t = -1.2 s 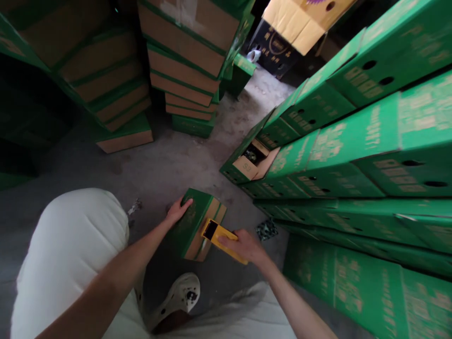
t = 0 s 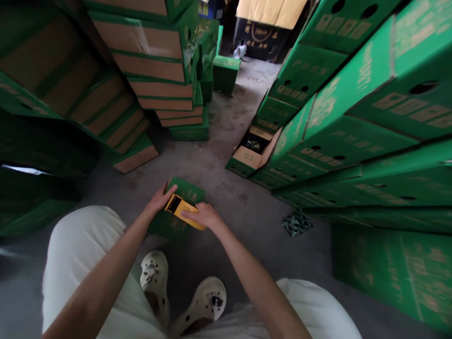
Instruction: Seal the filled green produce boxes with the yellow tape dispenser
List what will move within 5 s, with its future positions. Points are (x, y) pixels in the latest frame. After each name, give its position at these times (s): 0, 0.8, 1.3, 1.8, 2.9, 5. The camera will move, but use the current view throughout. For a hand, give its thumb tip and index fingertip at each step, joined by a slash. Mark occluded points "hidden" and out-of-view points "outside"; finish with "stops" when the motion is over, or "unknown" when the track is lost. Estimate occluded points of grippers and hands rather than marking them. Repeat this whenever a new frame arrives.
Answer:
yellow tape dispenser: (184, 211) (199, 219) (221, 199) stops
green produce box: (177, 207) (174, 207) (188, 208) (182, 183) outside outside
green produce box: (251, 151) (251, 151) (251, 151) (251, 151) (251, 151) (194, 241)
left hand: (171, 184)/(168, 183) (173, 189)/(163, 183) (175, 189)/(168, 189) (149, 170)/(139, 161) outside (163, 227)/(162, 222)
right hand: (181, 214)/(192, 216) (196, 212)/(205, 216) (189, 207)/(196, 203) (175, 190)/(182, 177) (91, 136)/(98, 121) (218, 257)/(219, 255)

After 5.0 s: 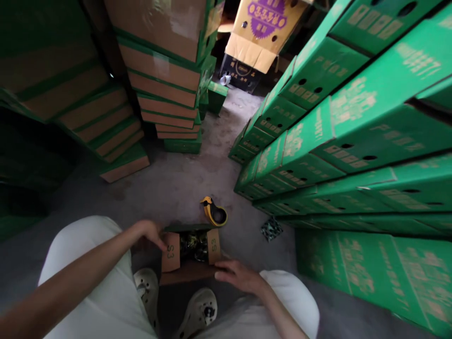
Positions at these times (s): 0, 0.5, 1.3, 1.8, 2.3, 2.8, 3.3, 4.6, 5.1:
green produce box: (191, 252) (202, 241) (203, 241) (202, 238) (200, 235) (205, 237) (206, 241) (202, 239) (207, 240)
left hand: (161, 240)/(158, 235) (186, 228)/(178, 224) (185, 233)/(179, 227) (184, 232)/(179, 229) (184, 240)/(187, 225) (186, 238)/(188, 225) (186, 236)/(176, 215) (194, 258)/(194, 225) (191, 254)/(194, 226)
right hand: (218, 265)/(216, 263) (216, 246)/(221, 253) (201, 268)/(213, 257) (202, 252)/(213, 251) (205, 228)/(207, 213) (192, 247)/(194, 228) (189, 249)/(197, 227) (206, 211)/(213, 210) (223, 216)/(222, 217)

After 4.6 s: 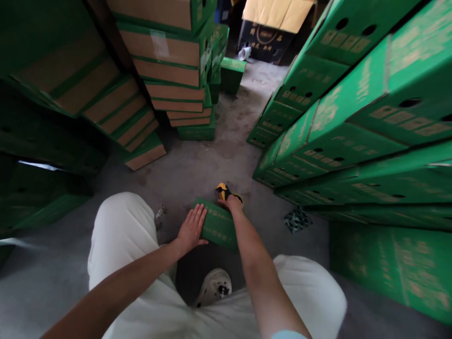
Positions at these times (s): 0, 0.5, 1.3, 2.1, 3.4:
yellow tape dispenser: (227, 194) (234, 201) (214, 225) (219, 228) (248, 243)
left hand: (208, 242)/(207, 210) (205, 238)/(208, 212) (196, 207)/(199, 211) (174, 199)/(176, 200) (201, 206)/(191, 196)
right hand: (221, 199)/(230, 199) (236, 203)/(236, 205) (219, 230)/(221, 228) (220, 232)/(226, 235) (247, 246)/(256, 254)

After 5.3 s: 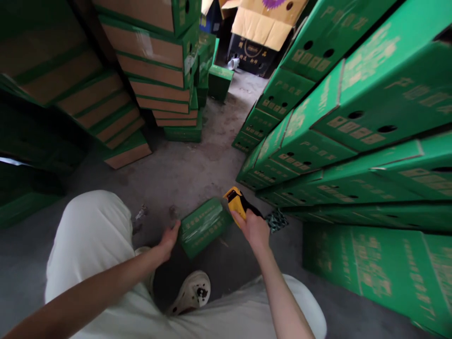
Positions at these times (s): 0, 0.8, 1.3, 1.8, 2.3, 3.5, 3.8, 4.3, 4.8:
yellow tape dispenser: (239, 206) (219, 241) (218, 243) (223, 257) (225, 255) (199, 210) (217, 241) (214, 238) (185, 183)
green produce box: hidden (203, 227) (203, 227) (203, 227) (206, 227) (191, 201) (190, 203) (190, 204) (179, 183)
right hand: (235, 213)/(244, 219) (222, 248)/(221, 250) (224, 253)/(222, 254) (227, 260)/(226, 266) (226, 257)/(225, 264) (196, 209)/(197, 216) (214, 236)/(213, 241) (212, 235)/(214, 244) (182, 178)/(183, 188)

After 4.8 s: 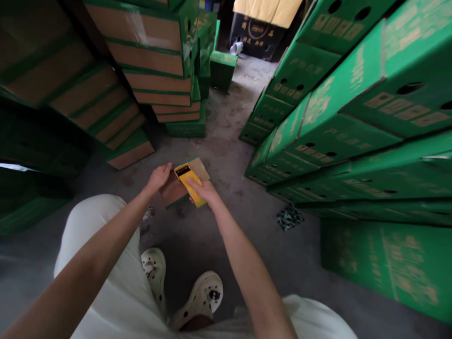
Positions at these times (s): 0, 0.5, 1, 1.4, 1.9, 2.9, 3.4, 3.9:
yellow tape dispenser: (191, 183) (206, 221) (216, 214) (222, 210) stops
green produce box: (184, 183) (185, 178) (186, 177) (185, 177) (194, 188) (89, 182) (91, 178) (91, 178)
left hand: (172, 164)/(173, 169) (173, 163)/(169, 169) (176, 162)/(171, 169) (180, 164)/(176, 164) (189, 171)/(187, 173) (94, 196)/(90, 180) unknown
right hand: (187, 178)/(189, 189) (203, 217)/(204, 226) unknown

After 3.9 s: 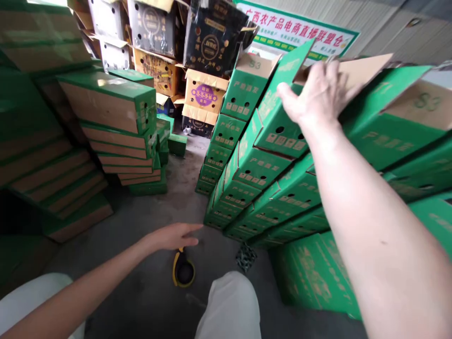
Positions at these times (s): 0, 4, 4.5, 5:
green produce box: (297, 108) (153, 282) (149, 283) (148, 288)
right hand: (302, 77)/(314, 83) (144, 309)/(155, 286) (150, 282)/(157, 272) (154, 291)/(150, 276)

